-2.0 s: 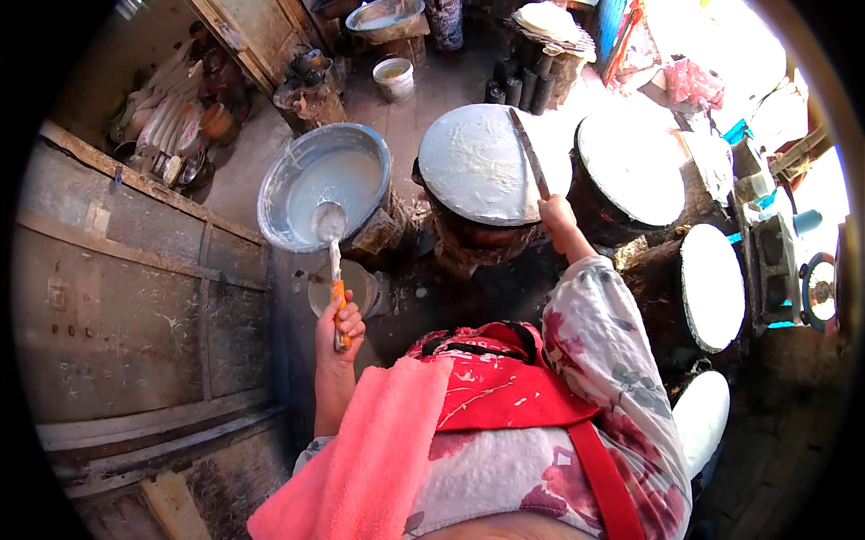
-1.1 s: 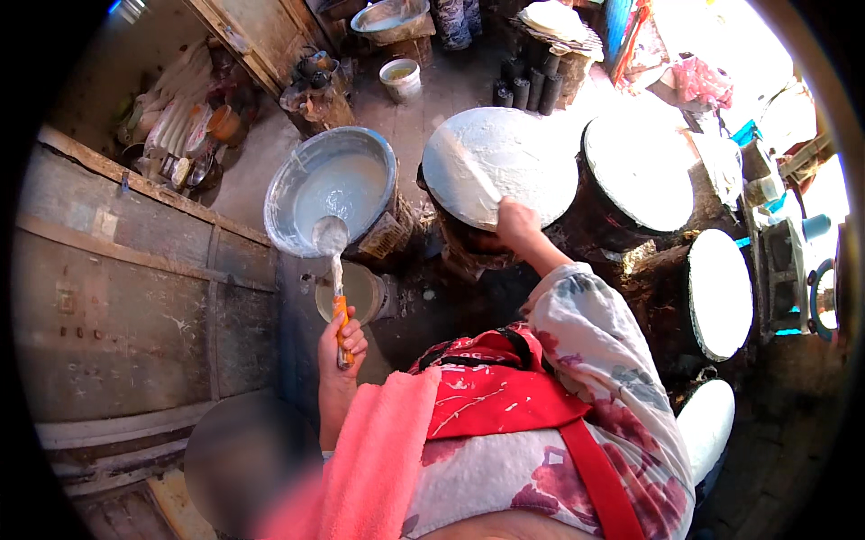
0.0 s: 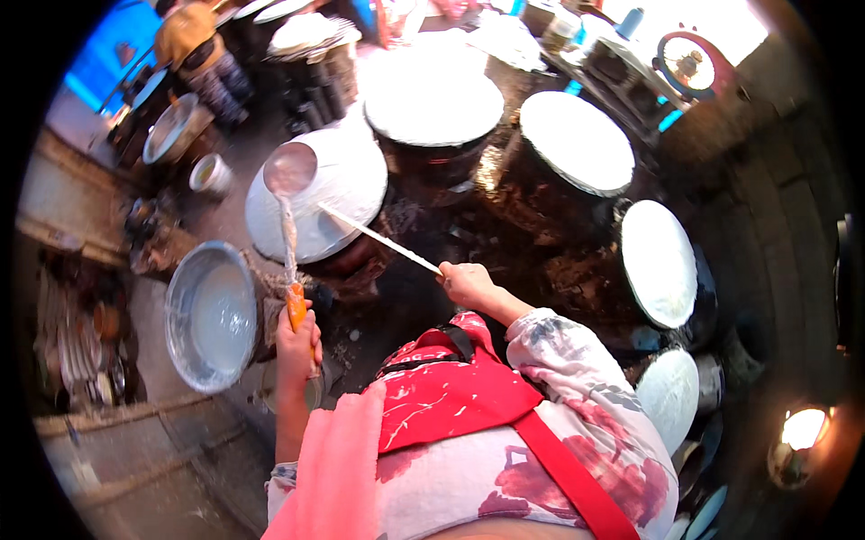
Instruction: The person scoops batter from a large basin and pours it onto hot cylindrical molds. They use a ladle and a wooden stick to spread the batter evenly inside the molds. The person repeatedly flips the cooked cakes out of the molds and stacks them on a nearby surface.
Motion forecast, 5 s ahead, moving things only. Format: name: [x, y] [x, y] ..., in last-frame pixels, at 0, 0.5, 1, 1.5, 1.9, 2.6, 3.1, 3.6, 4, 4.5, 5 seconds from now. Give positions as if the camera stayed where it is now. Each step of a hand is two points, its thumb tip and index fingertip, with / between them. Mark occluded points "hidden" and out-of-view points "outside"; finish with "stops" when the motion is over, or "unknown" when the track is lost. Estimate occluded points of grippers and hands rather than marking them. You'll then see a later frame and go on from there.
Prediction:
metal ladle with orange handle: [291, 246] [393, 179] [459, 136] [459, 124] [502, 192] [561, 274] [531, 258] [229, 309] [223, 313] [243, 357] [171, 351]
long flat wooden spreading stick: [392, 246] [635, 180] [630, 144] [686, 148] [733, 433] [565, 471] [625, 429] [411, 296] [392, 299] [362, 310] [327, 287]
thin round white cake: [577, 142] [577, 142] [582, 140] [620, 102] [650, 420] [546, 537] [598, 500] stops
left hand: [305, 312]/[309, 304] [370, 225]/[390, 224] [442, 167]/[456, 171] [438, 149]/[448, 156] [468, 200]/[473, 211] [526, 270]/[526, 280] [489, 274]/[496, 284] [240, 341]/[249, 337] [228, 338]/[221, 339] [244, 371]/[253, 377] [175, 382]/[179, 383]
right hand: [448, 274]/[449, 273] [613, 201]/[609, 207] [620, 176]/[620, 180] [655, 154]/[650, 158] [676, 471]/[670, 475] [529, 507]/[533, 512] [580, 464]/[578, 472] [462, 336]/[474, 338] [439, 337]/[447, 339] [406, 354]/[406, 355] [370, 317]/[381, 319]

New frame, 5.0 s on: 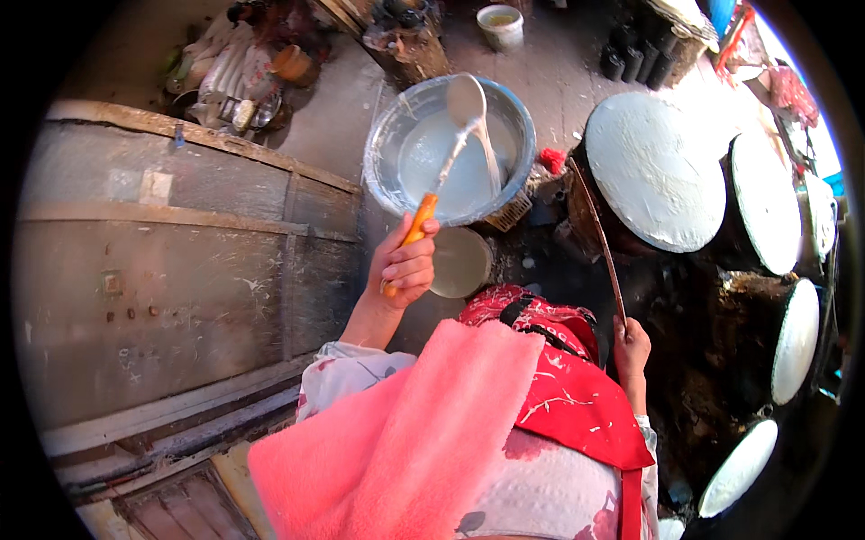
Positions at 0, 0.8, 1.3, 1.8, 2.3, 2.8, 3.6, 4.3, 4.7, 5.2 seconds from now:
metal ladle with orange handle: [439, 182] [384, 106] [571, 62] [822, 370] [793, 390] [808, 344] [813, 311] [809, 299] [803, 292] [804, 285]
long flat wooden spreading stick: [607, 256] [633, 263] [686, 312] [742, 424] [759, 408] [777, 399] [797, 362] [801, 349] [798, 342] [808, 357]
left hand: [407, 216]/[422, 227] [388, 128]/[400, 136] [556, 80]/[566, 97] [815, 363]/[810, 372] [778, 392]/[784, 380] [794, 340]/[806, 331] [796, 306]/[808, 296] [789, 305]/[800, 288] [784, 305]/[792, 287] [786, 306]/[790, 285]
right hand: [618, 320]/[621, 327] [629, 331]/[625, 343] [650, 358]/[638, 363] [728, 427]/[731, 421] [751, 409]/[751, 406] [761, 395]/[761, 400] [772, 372]/[775, 373] [778, 369]/[784, 368] [779, 370]/[785, 364] [785, 387]/[788, 382]

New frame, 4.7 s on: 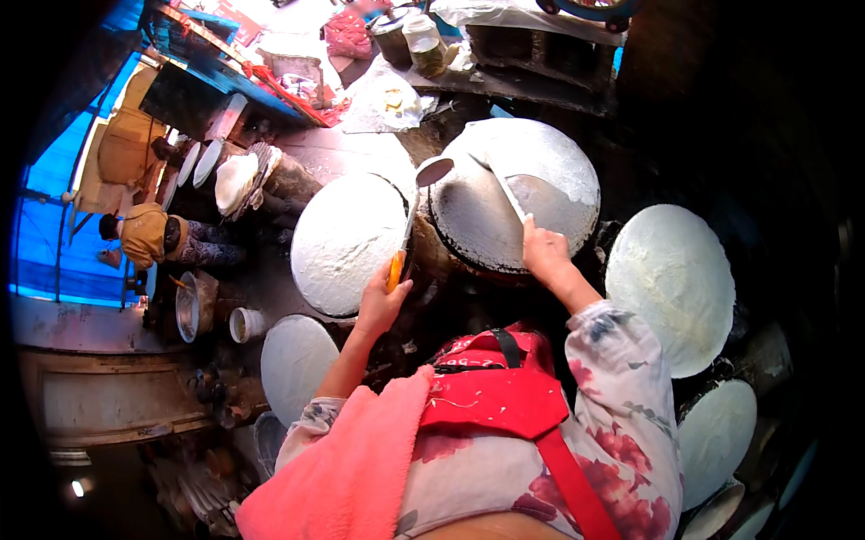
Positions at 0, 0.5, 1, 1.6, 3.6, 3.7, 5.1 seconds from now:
metal ladle with orange handle: [408, 225] [390, 238] [386, 242] [380, 259] [353, 293] [354, 293] [398, 280]
long flat wooden spreading stick: [507, 189] [535, 155] [530, 163] [504, 212] [498, 291] [489, 300] [508, 284]
left hand: [408, 283]/[397, 256] [396, 297]/[386, 273] [394, 293]/[386, 274] [391, 306]/[385, 291] [359, 345]/[363, 327] [360, 345]/[365, 327] [393, 323]/[402, 318]
right hand: [536, 234]/[536, 213] [569, 211]/[567, 198] [563, 195]/[561, 191] [561, 233]/[554, 229] [485, 328]/[481, 324] [476, 325]/[474, 322] [547, 339]/[546, 342]

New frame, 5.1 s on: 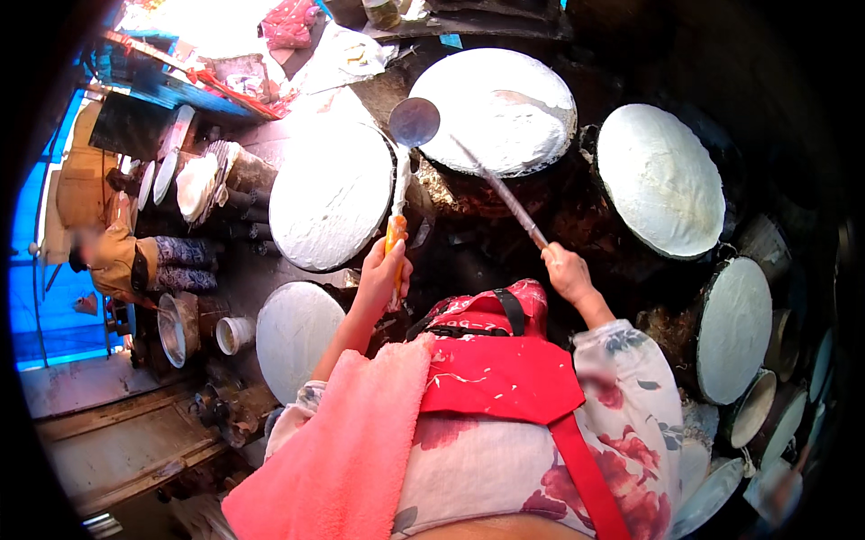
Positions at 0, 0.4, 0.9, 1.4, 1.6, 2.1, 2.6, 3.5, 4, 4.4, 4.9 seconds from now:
metal ladle with orange handle: [399, 196] [411, 196] [401, 190] [413, 184] [411, 182] [412, 174] [415, 156] [366, 155] [286, 234] [270, 266] [271, 256]
long flat wooden spreading stick: [506, 197] [550, 191] [557, 150] [561, 147] [568, 119] [560, 160] [501, 147] [536, 115] [469, 161] [546, 163] [521, 203]
left hand: [403, 241]/[409, 239] [409, 243]/[415, 241] [403, 239]/[409, 236] [408, 229]/[417, 230] [404, 226]/[414, 229] [410, 213]/[417, 216] [419, 185]/[419, 191] [356, 188]/[383, 178] [283, 260]/[303, 246] [269, 293]/[284, 278] [268, 279]/[284, 264]
right hand: [559, 244]/[557, 249] [572, 235]/[576, 240] [566, 172]/[570, 174] [564, 185]/[569, 191] [569, 167]/[573, 173] [556, 203]/[561, 210] [523, 172]/[528, 177] [533, 150]/[539, 159] [522, 186]/[532, 190] [542, 214]/[552, 219] [544, 239]/[553, 242]

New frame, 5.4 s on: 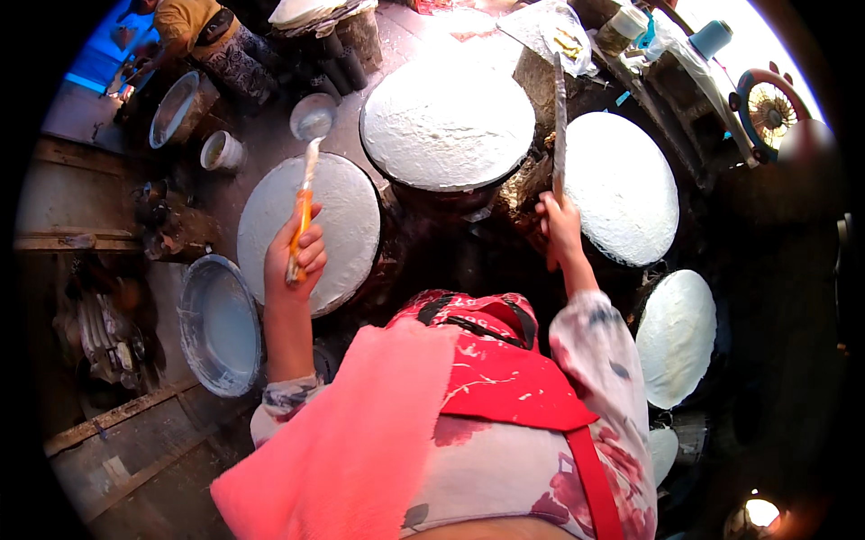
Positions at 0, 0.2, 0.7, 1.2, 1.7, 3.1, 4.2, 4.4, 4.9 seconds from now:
metal ladle with orange handle: [307, 186] [281, 224] [262, 242] [268, 222] [293, 198] [304, 216] [440, 339] [437, 344] [332, 308]
long flat wooden spreading stick: [558, 159] [551, 139] [544, 128] [554, 210] [549, 222] [643, 285] [465, 518] [459, 516] [440, 352]
thin round white cake: [447, 124] [447, 124] [447, 124] [447, 124] [447, 124] [516, 234] outside outside outside
left hand: [295, 214]/[319, 206] [273, 258]/[294, 244] [256, 278]/[275, 264] [258, 255]/[278, 246] [282, 228]/[306, 221] [287, 242]/[309, 242] [393, 314]/[406, 336] [383, 318]/[399, 342] [303, 350]/[326, 346]
right hand: [548, 197]/[544, 198] [533, 156]/[532, 161] [529, 149]/[531, 159] [555, 265]/[558, 276] [565, 281]/[572, 291] [577, 302]/[576, 294] [420, 536]/[424, 539] [409, 535]/[414, 539] [448, 415]/[453, 421]

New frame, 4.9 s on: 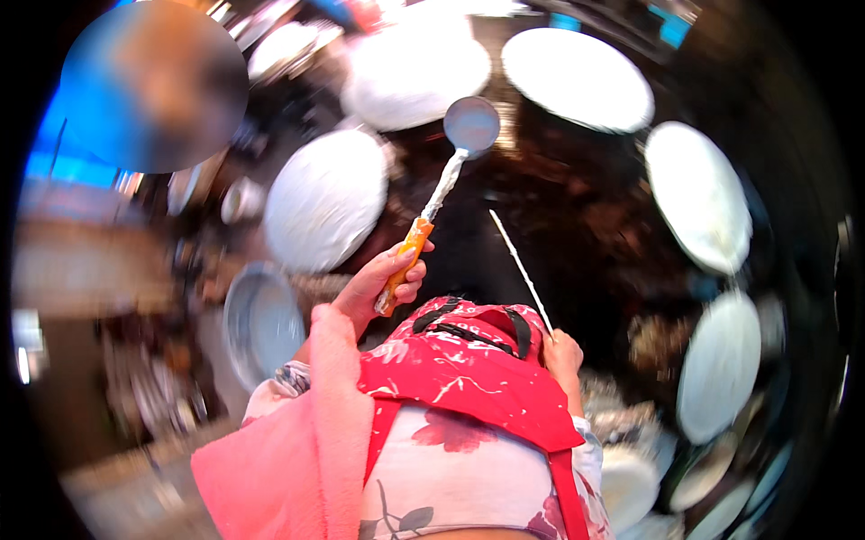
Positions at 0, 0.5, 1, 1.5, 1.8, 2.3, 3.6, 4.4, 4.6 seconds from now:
metal ladle with orange handle: [435, 202] [295, 346] [328, 355] [275, 356] [236, 381] [225, 365] [237, 369] [436, 68] [489, 61]
long flat wooden spreading stick: [524, 277] [520, 296] [510, 283] [439, 187] [385, 201] [405, 196] [394, 205] [534, 115] [542, 110]
left hand: [414, 251]/[433, 251] [312, 359]/[312, 365] [338, 369]/[342, 375] [289, 380]/[299, 377] [268, 400]/[278, 395] [247, 370]/[256, 373] [252, 373]/[263, 373] [438, 88]/[449, 90] [498, 84]/[495, 87]
right hand: [551, 336]/[557, 345] [567, 318]/[578, 319] [557, 315]/[567, 320] [482, 239]/[490, 252] [438, 241]/[449, 251] [455, 240]/[464, 251] [444, 245]/[453, 254] [537, 137]/[533, 136] [544, 133]/[540, 130]

